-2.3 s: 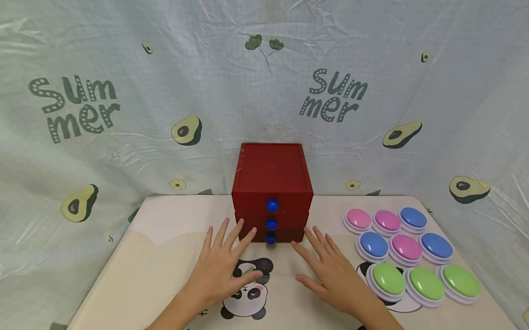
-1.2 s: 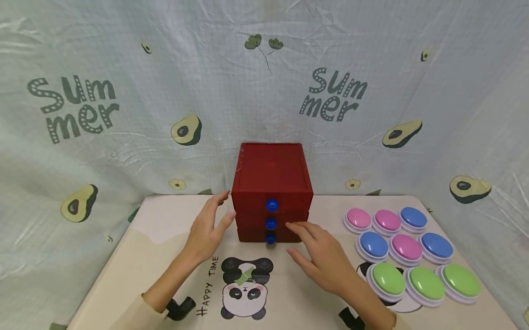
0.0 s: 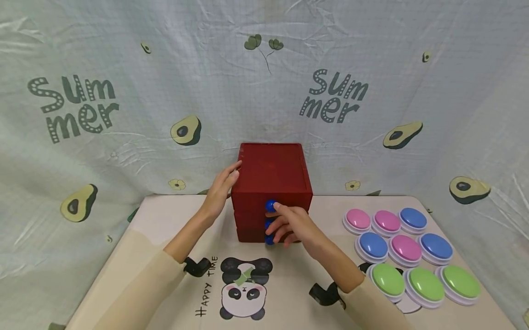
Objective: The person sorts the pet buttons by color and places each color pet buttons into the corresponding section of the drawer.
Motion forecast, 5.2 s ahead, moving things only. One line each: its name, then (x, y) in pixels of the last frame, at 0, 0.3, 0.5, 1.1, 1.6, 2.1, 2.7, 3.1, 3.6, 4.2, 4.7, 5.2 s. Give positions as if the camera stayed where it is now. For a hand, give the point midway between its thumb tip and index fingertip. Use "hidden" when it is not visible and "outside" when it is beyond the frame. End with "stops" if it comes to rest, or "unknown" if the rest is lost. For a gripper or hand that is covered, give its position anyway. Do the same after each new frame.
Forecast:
red drawer with blue knob: (272, 203) (272, 202) (272, 202) (271, 203) (271, 204) (272, 210) (271, 221) (272, 227) (270, 231) stops
right hand: (266, 211) (263, 210) (262, 210) (261, 210) (261, 217) (261, 228) (260, 248) (262, 261) (258, 271) (257, 277) (259, 280) (282, 303)

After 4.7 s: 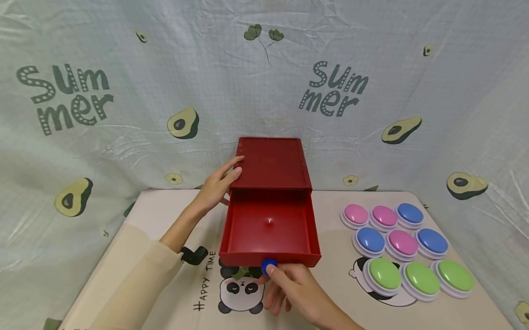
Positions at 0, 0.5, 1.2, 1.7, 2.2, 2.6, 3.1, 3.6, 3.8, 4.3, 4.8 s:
pink pet button: (355, 215) (355, 215) (355, 215) (355, 215) (355, 214) (354, 212) (354, 193) (323, 183) (297, 195) (258, 215) (250, 218)
right hand: (259, 274) (281, 297) (344, 216) (346, 203) (344, 214) (345, 211) (345, 193) (314, 186) (288, 199) (249, 220) (242, 223)

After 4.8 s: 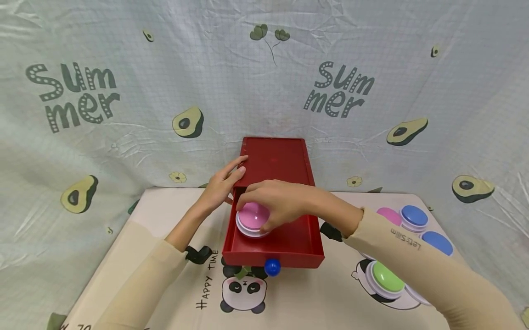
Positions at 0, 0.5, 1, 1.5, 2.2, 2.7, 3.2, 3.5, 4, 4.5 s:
pink pet button: (255, 218) (255, 216) (255, 217) (254, 211) (254, 209) stops
right hand: (246, 223) (246, 220) (246, 220) (246, 215) (250, 213) (249, 210) (283, 188) (331, 180) (372, 199) (379, 214)

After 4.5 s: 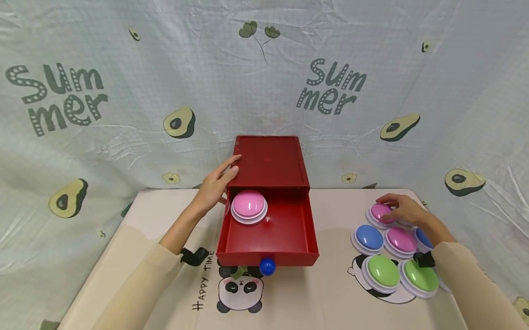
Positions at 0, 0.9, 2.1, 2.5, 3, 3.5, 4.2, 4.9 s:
pink pet button: (381, 214) (379, 212) (327, 192) (296, 203) (289, 214) (287, 221) (285, 215) (286, 211)
right hand: (374, 210) (371, 209) (321, 192) (289, 205) (280, 217) (280, 226) (284, 219) (286, 217)

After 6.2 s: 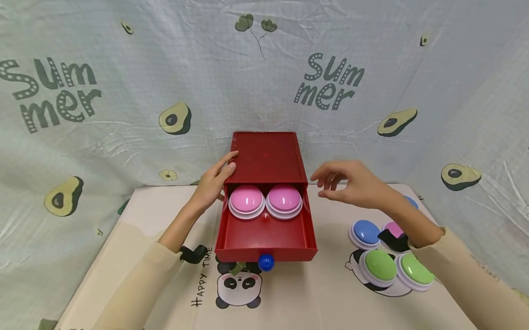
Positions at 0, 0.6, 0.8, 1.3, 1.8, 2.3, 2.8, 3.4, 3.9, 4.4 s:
pink pet button: (395, 233) (395, 233) (395, 233) (395, 233) (396, 238) (398, 241) (397, 242) (400, 235) (384, 219) (358, 209)
right hand: (312, 189) (378, 205) (389, 214) (394, 234) (391, 237) (389, 237) (389, 238) (393, 230) (377, 214) (352, 201)

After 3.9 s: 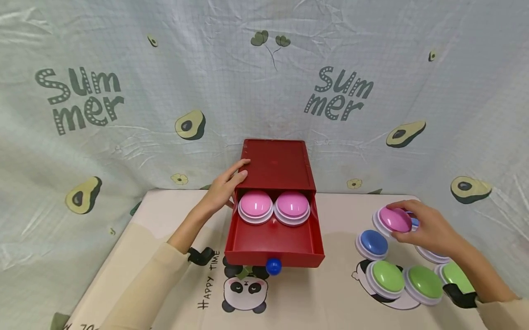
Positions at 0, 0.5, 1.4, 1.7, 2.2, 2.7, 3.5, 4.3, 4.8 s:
pink pet button: (393, 221) (367, 206) (305, 207) (288, 217) (282, 227) (279, 232) (277, 236) stops
right hand: (385, 222) (360, 208) (298, 210) (281, 220) (274, 231) (271, 238) stops

